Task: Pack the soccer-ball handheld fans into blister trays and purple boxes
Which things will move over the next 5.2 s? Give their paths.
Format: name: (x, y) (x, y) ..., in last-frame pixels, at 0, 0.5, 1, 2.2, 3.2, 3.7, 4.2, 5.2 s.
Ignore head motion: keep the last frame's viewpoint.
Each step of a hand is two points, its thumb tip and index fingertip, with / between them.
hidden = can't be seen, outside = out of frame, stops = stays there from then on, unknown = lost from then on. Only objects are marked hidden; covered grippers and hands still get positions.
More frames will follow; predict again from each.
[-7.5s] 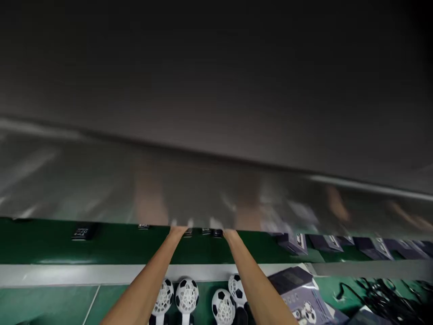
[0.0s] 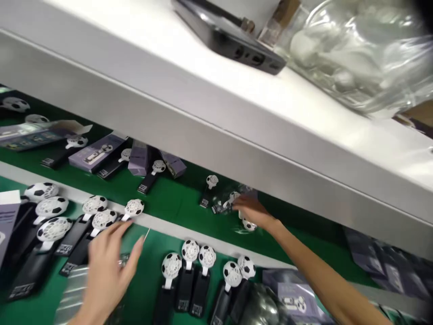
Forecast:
stack of clear blister trays: (85, 293) (85, 293) (85, 293) (85, 293) (85, 293) (85, 293) (85, 293) outside
purple fan box: (173, 163) (178, 187) (183, 208) (281, 206) stops
purple fan box: (139, 158) (139, 158) (139, 158) (139, 158) (139, 158) (173, 206) (206, 252) (291, 210)
soccer-ball handheld fan: (227, 202) (235, 209) (241, 213) hidden (285, 238) stops
soccer-ball handheld fan: (209, 190) (209, 190) (209, 190) (209, 190) (209, 190) (224, 202) (241, 215) (281, 230)

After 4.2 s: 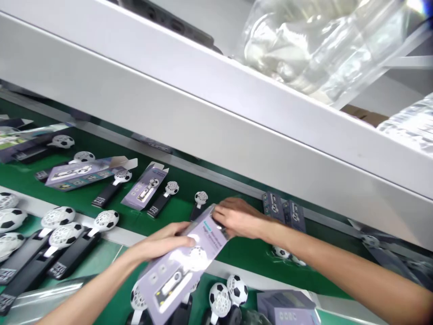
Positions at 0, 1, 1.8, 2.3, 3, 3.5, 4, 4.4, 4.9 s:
stack of clear blister trays: (44, 300) outside hidden hidden hidden outside (59, 308) stops
purple fan box: (183, 266) (279, 217) stops
purple fan box: (145, 187) (145, 187) (177, 193) (181, 202) (233, 219) (269, 217) stops
purple fan box: (88, 172) (88, 172) (88, 172) (88, 172) (88, 172) (88, 172) (88, 172) (173, 191) (194, 224)
soccer-ball handheld fan: (223, 219) (272, 241) (272, 241) (272, 241) hidden hidden hidden hidden hidden
soccer-ball handheld fan: (199, 204) (199, 204) (199, 204) (232, 222) (264, 249) (258, 235) stops
soccer-ball handheld fan: (164, 199) (164, 199) (164, 199) (164, 199) (164, 199) (164, 199) (164, 199) (164, 199) (239, 217)
clear blister tray: hidden outside (225, 218) (231, 229) (265, 256) (232, 233) hidden hidden hidden
clear blister tray: hidden hidden hidden hidden hidden (52, 322) (220, 209) (229, 222) (233, 218)
left hand: (198, 239)/(202, 232) (63, 293)/(86, 267) (186, 192)/(174, 183) (189, 206)/(179, 190) (204, 214)/(200, 195) (76, 281)/(95, 262) (59, 310)/(85, 283) (174, 202)/(172, 180) (191, 239)/(199, 209)
right hand: (223, 234)/(214, 227) outside (237, 224)/(233, 230) (232, 217)/(225, 219) (258, 241)/(255, 239) outside (224, 232)/(218, 227) (240, 223)/(233, 225) (241, 224)/(237, 213)

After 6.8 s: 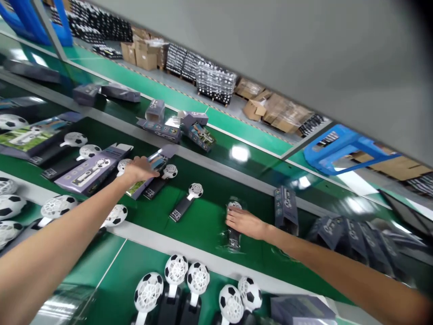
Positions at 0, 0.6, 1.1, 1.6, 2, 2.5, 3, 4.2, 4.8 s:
purple fan box: (149, 172) (212, 215) (251, 210) stops
purple fan box: (93, 169) (93, 169) (93, 169) (93, 169) (135, 183) (178, 218) (293, 218) stops
purple fan box: (37, 134) (37, 134) (37, 134) (37, 134) (37, 134) (37, 134) (37, 134) (37, 134) (174, 191)
soccer-ball handheld fan: (233, 226) (260, 222) (252, 238) (252, 238) (252, 238) (252, 238) hidden hidden hidden
soccer-ball handheld fan: (187, 201) (187, 201) (187, 201) (187, 201) (217, 218) (240, 193) (248, 227) hidden hidden
soccer-ball handheld fan: (161, 181) (161, 181) (161, 181) (161, 181) (161, 181) (161, 181) (161, 181) (161, 181) (239, 214)
clear blister tray: hidden hidden outside (233, 205) (217, 223) (235, 192) (247, 231) hidden hidden
left hand: (166, 164)/(154, 158) (178, 207)/(188, 213) (65, 319)/(86, 283) (61, 313)/(82, 276) (152, 184)/(135, 173) (158, 237)/(166, 205) (80, 275)/(96, 251) (118, 211)/(119, 195) (167, 212)/(167, 181)
right hand: (235, 227)/(229, 226) (246, 224)/(244, 220) outside (214, 237)/(209, 236) (229, 214)/(219, 211) (248, 202)/(243, 191) (249, 218)/(250, 222) (246, 225)/(240, 232) (245, 213)/(238, 205)

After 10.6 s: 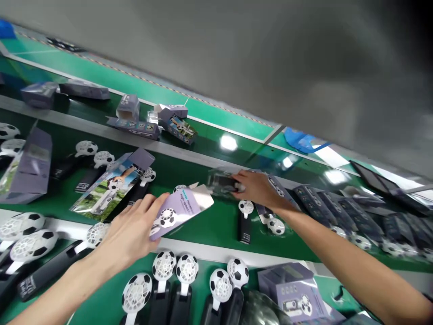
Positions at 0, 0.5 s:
purple fan box: (179, 210) (241, 179)
soccer-ball handheld fan: (229, 183) (232, 195)
soccer-ball handheld fan: (245, 220) (256, 223)
clear blister tray: (222, 183) (230, 198)
left hand: (155, 229)/(170, 195) (105, 238)/(104, 220)
right hand: (232, 197)/(227, 185) (250, 215)/(258, 216)

